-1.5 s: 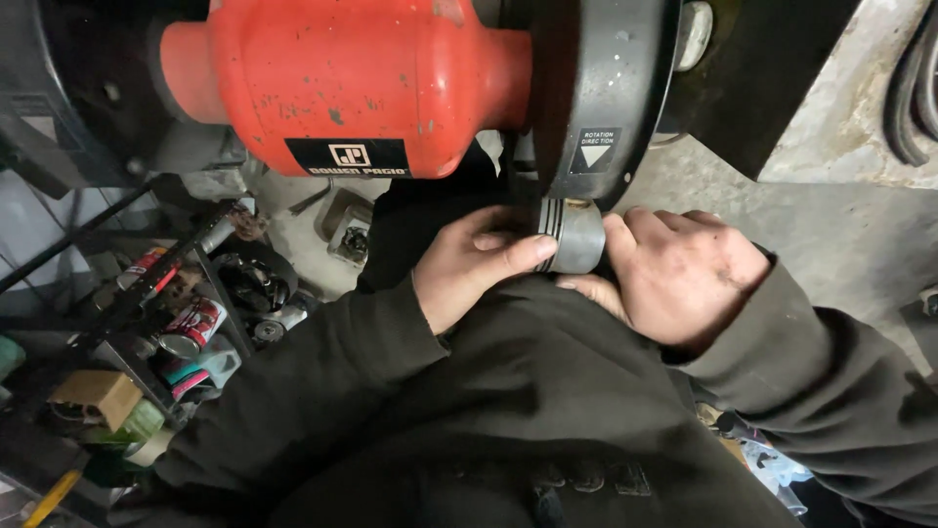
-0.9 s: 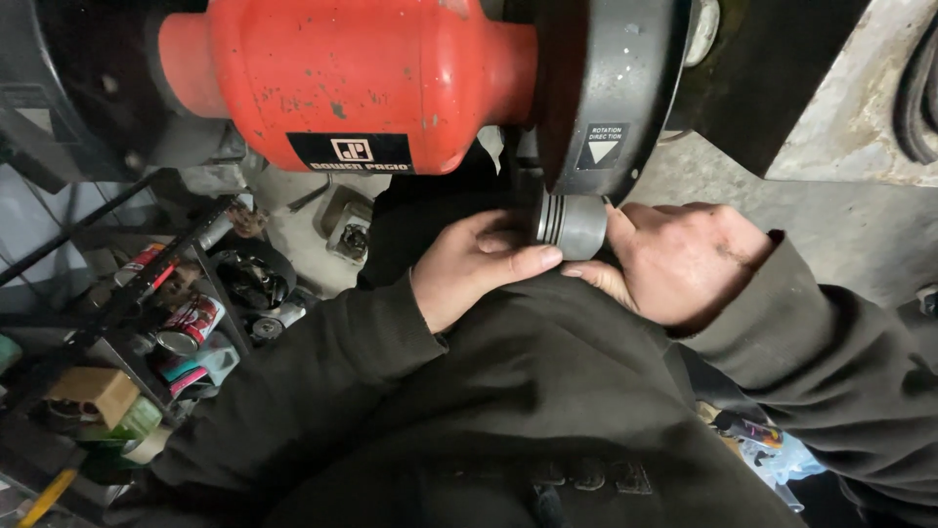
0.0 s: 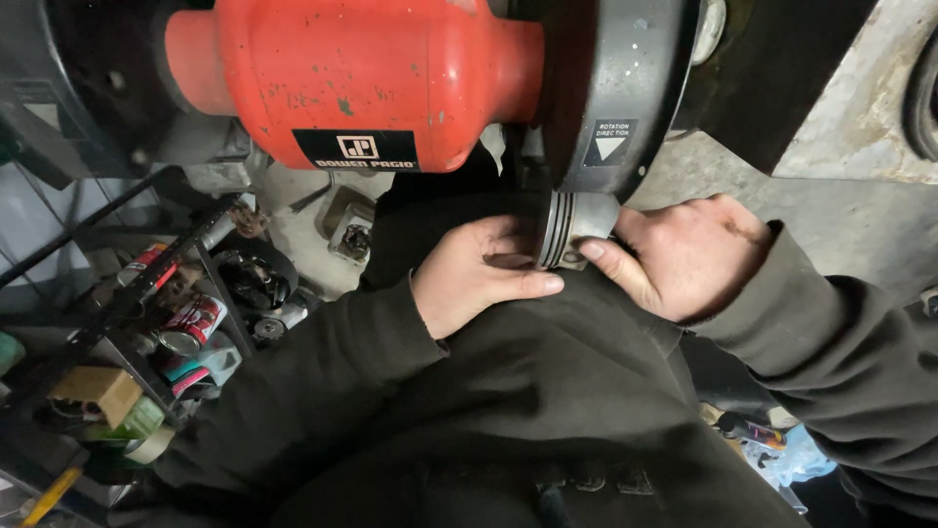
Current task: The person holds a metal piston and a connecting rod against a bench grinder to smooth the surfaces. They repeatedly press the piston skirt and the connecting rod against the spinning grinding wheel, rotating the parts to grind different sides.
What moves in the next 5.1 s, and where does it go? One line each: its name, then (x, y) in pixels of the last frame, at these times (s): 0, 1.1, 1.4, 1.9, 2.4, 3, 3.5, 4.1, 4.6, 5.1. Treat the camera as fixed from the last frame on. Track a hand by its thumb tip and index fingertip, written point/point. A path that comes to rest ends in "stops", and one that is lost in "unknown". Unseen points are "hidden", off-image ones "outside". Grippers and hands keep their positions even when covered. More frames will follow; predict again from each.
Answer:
left hand: (551, 286)/(557, 232) (556, 266)/(567, 227) (563, 274)/(551, 200) (555, 262)/(550, 207) (553, 268)/(558, 221) (555, 274)/(560, 226) (557, 272)/(562, 223) (556, 257)/(554, 212) (551, 253)/(553, 209) (560, 273)/(564, 222)
right hand: (590, 251)/(639, 239) (598, 194)/(641, 276) (604, 200)/(628, 270) (584, 277)/(625, 222) (590, 270)/(626, 223) (590, 259)/(593, 228) (597, 244)/(581, 233) (589, 280)/(625, 214) (580, 265)/(625, 212) (590, 262)/(638, 227)

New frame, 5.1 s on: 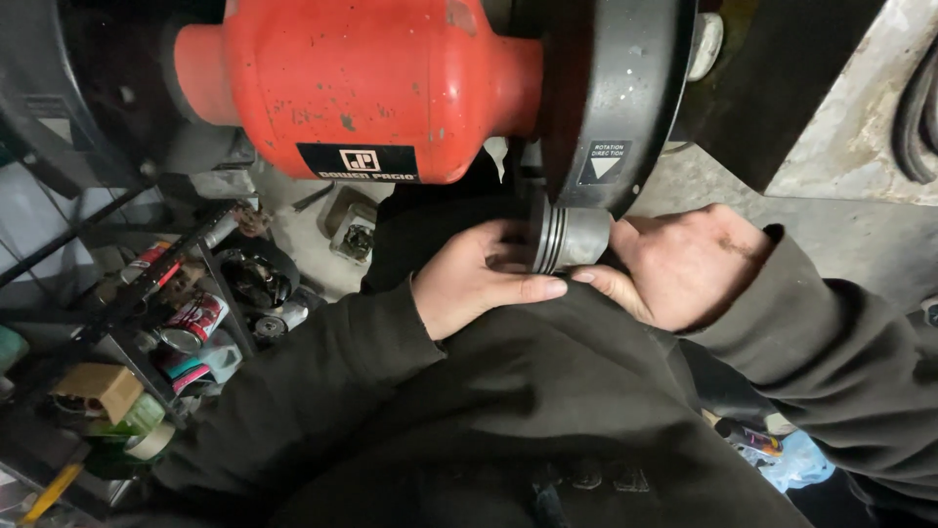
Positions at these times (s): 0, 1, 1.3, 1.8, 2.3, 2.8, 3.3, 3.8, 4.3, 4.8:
left hand: (553, 291)/(558, 239) (559, 294)/(562, 240) (556, 289)/(563, 239) (557, 294)/(554, 225) (554, 287)/(556, 231) (553, 281)/(562, 242) stops
right hand: (583, 280)/(631, 245) (596, 237)/(608, 263) (588, 222)/(622, 290) (598, 231)/(620, 298) (573, 297)/(612, 241) (572, 292)/(604, 240) (577, 272)/(581, 249) (580, 246)/(594, 284) (568, 298)/(616, 227) (573, 289)/(610, 236)

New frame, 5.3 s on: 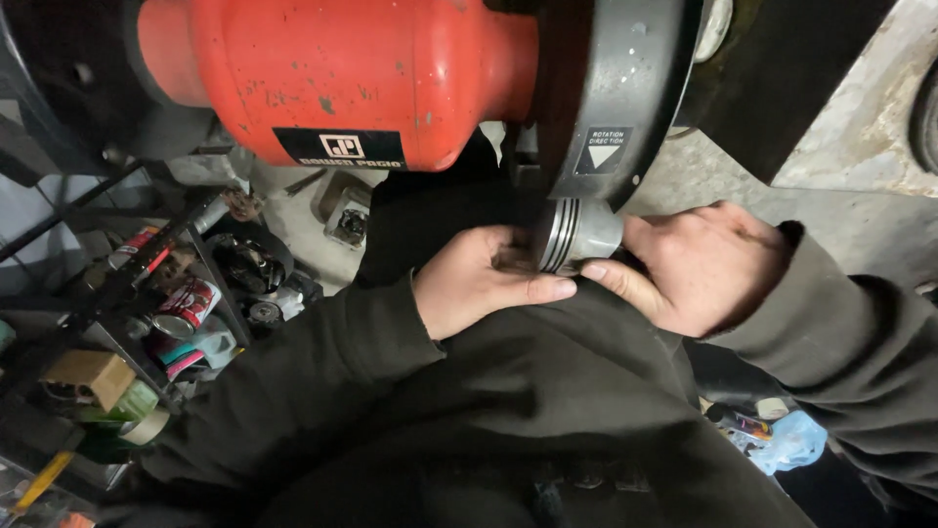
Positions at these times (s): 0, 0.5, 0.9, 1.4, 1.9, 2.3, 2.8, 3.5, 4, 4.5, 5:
metal piston with connecting rod: (583, 235) (586, 254) (580, 236) (583, 231) (583, 228) (582, 229) (580, 226) (585, 218) (587, 217) (583, 224) (582, 224)
left hand: (561, 293)/(570, 259) (556, 321)/(566, 202) (548, 296)/(557, 199) (562, 267)/(576, 215) (558, 246)/(572, 214) (565, 266)/(572, 198) (560, 240)/(576, 214) (563, 243)/(576, 215) (564, 247)/(581, 223) (567, 252)/(587, 216) (568, 251)/(582, 224)
right hand: (596, 272)/(635, 244) (595, 315)/(634, 254) (581, 301)/(622, 239) (583, 274)/(614, 206) (589, 277)/(639, 241) (585, 279)/(634, 226) (587, 280)/(646, 255) (583, 265)/(598, 215) (593, 252)/(641, 251) (598, 231)/(620, 259) (604, 200)/(608, 282)

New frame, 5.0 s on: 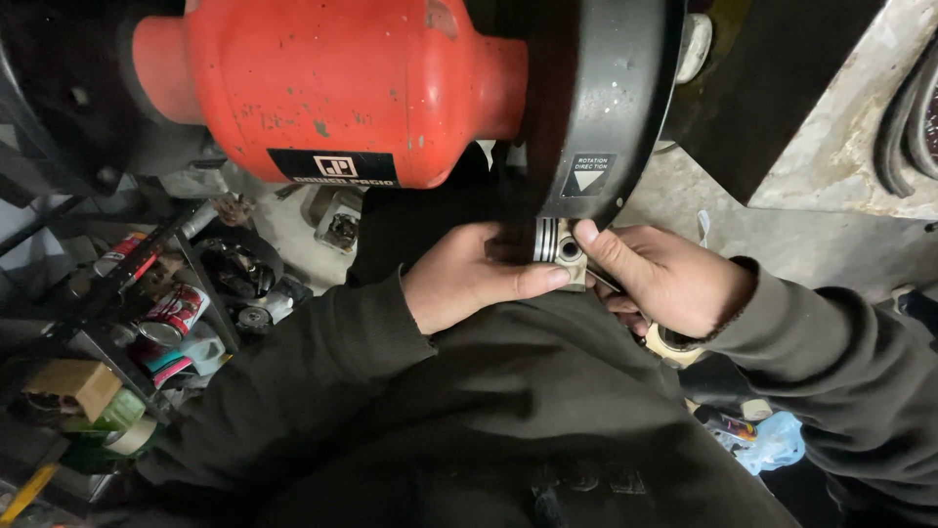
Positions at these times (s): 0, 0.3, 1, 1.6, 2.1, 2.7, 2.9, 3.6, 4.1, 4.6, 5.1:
left hand: (552, 279)/(566, 250) (549, 273)/(557, 240) (544, 274)/(556, 246) (541, 273)/(559, 247) (541, 264)/(547, 250) (534, 253)/(547, 259) (538, 261)/(548, 263) (544, 288)/(546, 236) (535, 310)/(540, 203) (539, 296)/(554, 222) (535, 285)/(537, 203)
right hand: (587, 229)/(591, 306) (574, 286)/(579, 261) (559, 300)/(585, 247) (567, 278)/(588, 266) (565, 316)/(587, 272) (559, 292)/(581, 222) (561, 292)/(580, 233) (576, 299)/(592, 256) (576, 313)/(601, 249) (579, 292)/(604, 242) (575, 289)/(598, 267)

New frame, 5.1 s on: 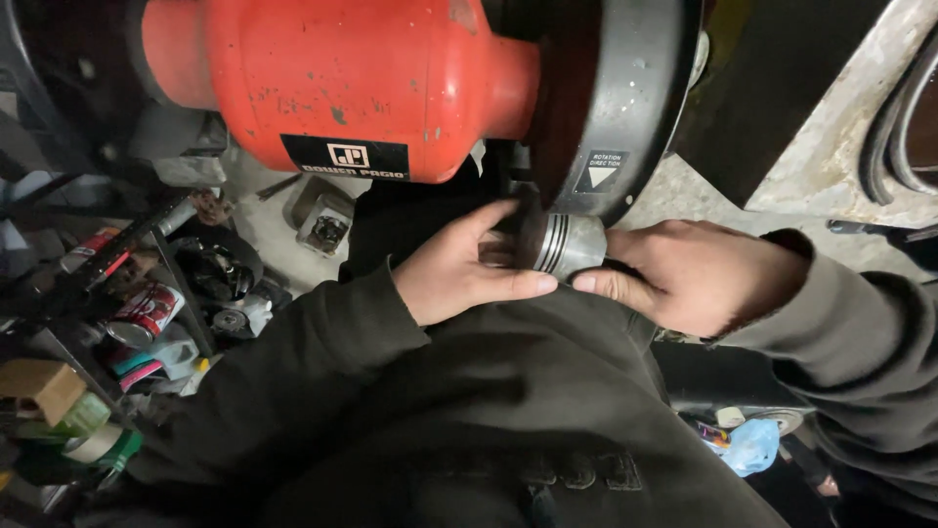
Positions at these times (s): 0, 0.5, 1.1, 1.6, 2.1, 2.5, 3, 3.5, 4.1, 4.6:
left hand: (538, 285)/(538, 206) (547, 284)/(552, 222) (549, 275)/(558, 225) (550, 278)/(557, 219) (549, 274)/(558, 226) (549, 276)/(561, 239) (555, 284)/(560, 223) (548, 267)/(557, 231) (547, 278)/(563, 252) (550, 278)/(555, 225)
right hand: (576, 289)/(596, 269) (585, 284)/(597, 276) (568, 275)/(588, 243) (584, 234)/(579, 261) (567, 309)/(594, 250) (576, 287)/(594, 236) (578, 267)/(571, 254) (560, 299)/(598, 236) (572, 280)/(581, 251) (593, 250)/(627, 287)

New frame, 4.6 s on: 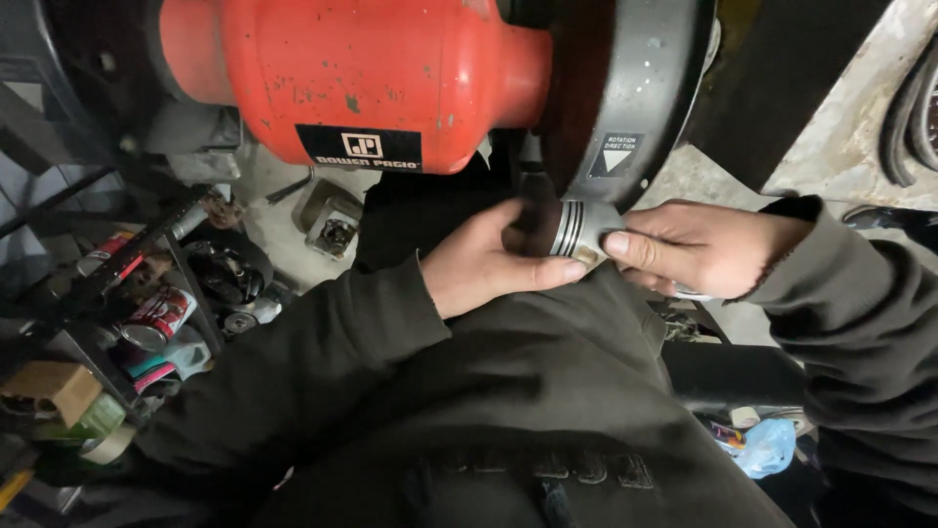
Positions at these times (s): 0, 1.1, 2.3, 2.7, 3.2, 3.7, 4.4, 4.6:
left hand: (569, 273)/(571, 221) (572, 277)/(578, 229) (566, 273)/(575, 233) (567, 276)/(574, 228) (564, 267)/(571, 222) (559, 249)/(579, 232) (567, 268)/(580, 239) (569, 269)/(584, 235)
right hand: (610, 245)/(644, 283) (601, 234)/(591, 285) (593, 271)/(591, 241) (599, 266)/(585, 247) (588, 273)/(618, 269) (575, 291)/(614, 243) (592, 256)/(612, 261) (593, 240)/(603, 274)

